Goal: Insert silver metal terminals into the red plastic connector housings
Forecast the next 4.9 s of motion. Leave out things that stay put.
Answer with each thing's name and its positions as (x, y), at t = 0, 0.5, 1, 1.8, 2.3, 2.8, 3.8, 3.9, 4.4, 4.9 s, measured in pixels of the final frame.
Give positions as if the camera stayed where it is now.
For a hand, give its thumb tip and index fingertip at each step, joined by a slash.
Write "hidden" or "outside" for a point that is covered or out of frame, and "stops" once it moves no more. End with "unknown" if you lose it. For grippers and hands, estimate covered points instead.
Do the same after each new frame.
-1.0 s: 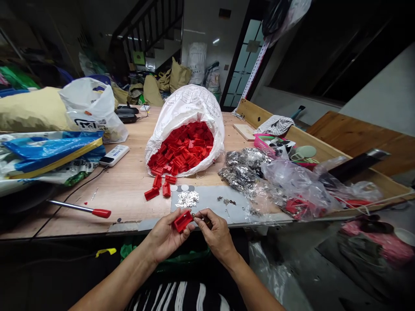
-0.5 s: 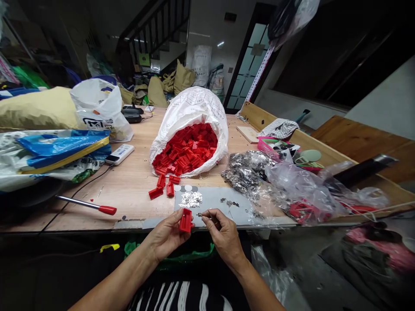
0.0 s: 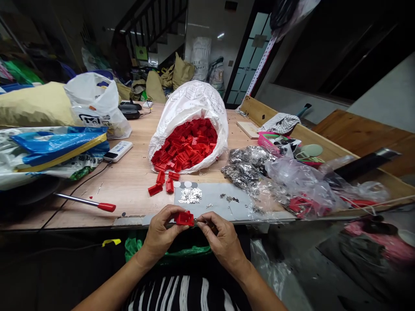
red plastic connector housing: (184, 219) (187, 223) (187, 225) (187, 230) (186, 235) (172, 221) (168, 212) (169, 212) (172, 217) (174, 212)
small yellow-handled screwdriver: (202, 222) (200, 225) (201, 226) (205, 221) (200, 223) (192, 200) (187, 206) (187, 208) (188, 217) (192, 212)
left hand: (187, 224)/(185, 212) (189, 227)/(191, 217) (188, 229)/(190, 219) (188, 234)/(194, 224) (185, 240)/(191, 229) (174, 226)/(170, 216) (172, 217)/(167, 204) (172, 216)/(168, 202) (173, 216)/(174, 201) (179, 219)/(179, 204)
right hand: (201, 222)/(198, 223) (198, 225)/(194, 226) (199, 226)/(193, 227) (193, 225)/(197, 222) (193, 232)/(191, 223) (187, 204)/(186, 202) (182, 208)/(178, 208) (182, 211)/(178, 211) (180, 224)/(178, 223) (191, 215)/(184, 207)

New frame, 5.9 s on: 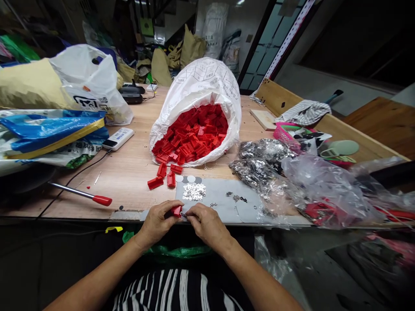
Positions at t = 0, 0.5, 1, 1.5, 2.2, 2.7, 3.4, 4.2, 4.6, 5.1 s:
red plastic connector housing: (176, 211) (170, 211) (171, 220) (167, 222) (166, 223) (167, 225) hidden hidden hidden hidden
red plastic connector housing: (171, 179) (171, 179) (171, 179) (171, 179) (171, 179) (171, 179) (172, 180) (176, 216) (179, 218) (176, 222)
small yellow-handled screwdriver: (189, 216) (189, 216) (183, 220) (178, 221) (177, 221) (176, 219) (199, 210) (220, 202) (202, 216) (191, 219)
left hand: (181, 217)/(184, 203) (177, 216)/(173, 202) (169, 212)/(172, 212) (164, 213)/(168, 214) (164, 214)/(167, 215) (166, 217)/(168, 217) (168, 231)/(170, 220) (177, 225)/(174, 210) (180, 229)/(177, 213) (179, 231)/(179, 216)
right hand: (189, 216)/(184, 217) (189, 220)/(182, 214) (183, 224)/(175, 214) (177, 227)/(169, 214) (177, 228)/(170, 215) (177, 217)/(171, 218) (172, 194)/(166, 186) (217, 203)/(215, 204) (194, 214)/(193, 215) (187, 220)/(180, 221)

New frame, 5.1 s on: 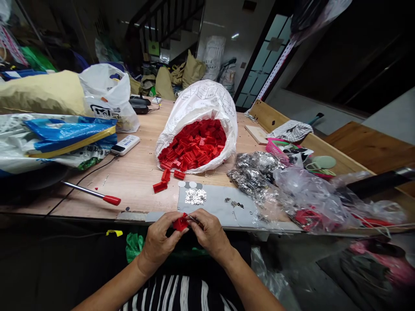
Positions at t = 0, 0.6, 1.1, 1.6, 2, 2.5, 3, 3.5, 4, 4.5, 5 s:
red plastic connector housing: (181, 223) (181, 223) (182, 228) (182, 230) (174, 219) (171, 213) (174, 212) (176, 213) (178, 213) (180, 215) (183, 212)
small yellow-handled screwdriver: (195, 220) (199, 219) (197, 218) (197, 221) (198, 204) (190, 196) (199, 197) (199, 204) (195, 216) (197, 212) (197, 218)
left hand: (184, 230)/(185, 216) (184, 229)/(184, 217) (182, 232)/(187, 222) (183, 237)/(185, 225) (176, 224)/(174, 214) (173, 216)/(170, 209) (174, 212)/(173, 202) (176, 212)/(176, 201) (178, 212)/(179, 199) (185, 220)/(182, 205) (186, 218)/(189, 205)
right hand: (191, 221)/(185, 221) (192, 220)/(189, 219) (188, 225)/(193, 221) (191, 229)/(193, 223) (189, 209)/(190, 208) (190, 197)/(188, 197) (194, 197)/(194, 199) (193, 205)/(191, 207) (188, 219)/(187, 222) (198, 218)/(189, 211) (197, 220)/(191, 218)

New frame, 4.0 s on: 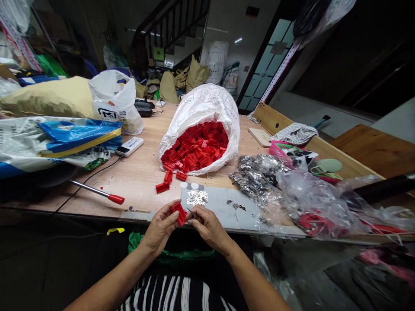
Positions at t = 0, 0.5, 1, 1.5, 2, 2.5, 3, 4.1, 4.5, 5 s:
red plastic connector housing: (180, 213) (182, 215) (184, 213) (184, 213) (181, 215) (180, 222) (181, 223) hidden hidden hidden
red plastic connector housing: (162, 187) (162, 187) (162, 187) (162, 187) (162, 187) (162, 187) (162, 187) (162, 189) (173, 219) (180, 223)
small yellow-handled screwdriver: (196, 217) (198, 212) (198, 219) (195, 219) (199, 216) (191, 223) (191, 222) hidden hidden (230, 202)
left hand: (179, 212)/(180, 200) (186, 221)/(183, 205) (187, 219)/(190, 206) (187, 219)/(191, 207) (187, 221)/(186, 211) (178, 214)/(181, 214) (178, 215)/(180, 217) (178, 230)/(179, 227) (174, 221)/(171, 207) (180, 223)/(176, 214)
right hand: (189, 219)/(188, 222) (199, 218)/(191, 211) (198, 221)/(192, 219) (197, 219)/(192, 220) (199, 221)/(193, 217) (190, 229)/(183, 213) (189, 227)/(183, 219) (167, 185)/(164, 183) (176, 219)/(175, 218) (235, 205)/(230, 202)

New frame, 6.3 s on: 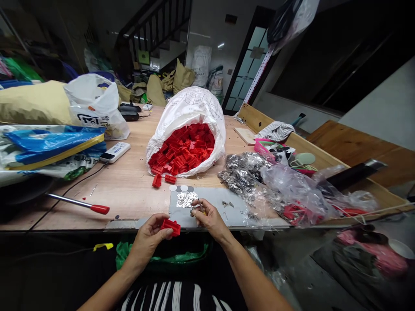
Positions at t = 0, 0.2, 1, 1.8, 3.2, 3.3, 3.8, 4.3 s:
red plastic connector housing: (171, 226) (172, 225) (170, 226) (172, 230) (157, 220) (157, 220) (155, 219) (164, 221)
small yellow-handled screwdriver: (197, 206) (197, 210) (188, 225) (196, 222) (184, 204) (182, 201) (179, 200) (183, 211)
left hand: (172, 227)/(169, 217) (175, 229)/(171, 216) (174, 231)/(174, 220) (172, 234)/(174, 224) (161, 224)/(157, 214) (160, 224)/(158, 214) (161, 223)/(159, 214) (170, 226)/(168, 215)
right hand: (192, 210)/(192, 206) (187, 214)/(189, 211) (184, 225)/(181, 227) (184, 225)/(186, 226) (181, 206)/(179, 206) (181, 204)/(178, 204) (180, 203)/(178, 202) (175, 214)/(175, 216)

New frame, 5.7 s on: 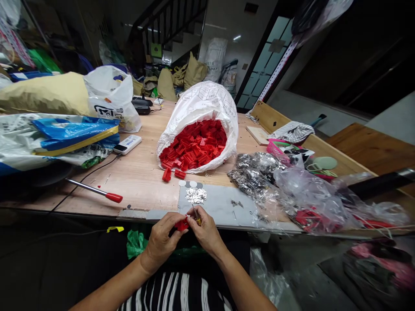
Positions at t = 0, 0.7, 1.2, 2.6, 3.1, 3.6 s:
red plastic connector housing: (182, 225) (179, 212) (181, 210) (182, 217) (183, 219) (187, 226)
left hand: (183, 227)/(187, 219) (182, 217)/(185, 205) (182, 216)/(188, 204) (179, 210)/(180, 212) (179, 211)/(182, 212) (184, 217)/(183, 220)
right hand: (188, 218)/(188, 216) (196, 216)/(192, 210) (194, 219)/(189, 217) (190, 223)/(184, 211) (192, 223)/(185, 215) (196, 218)/(188, 222)

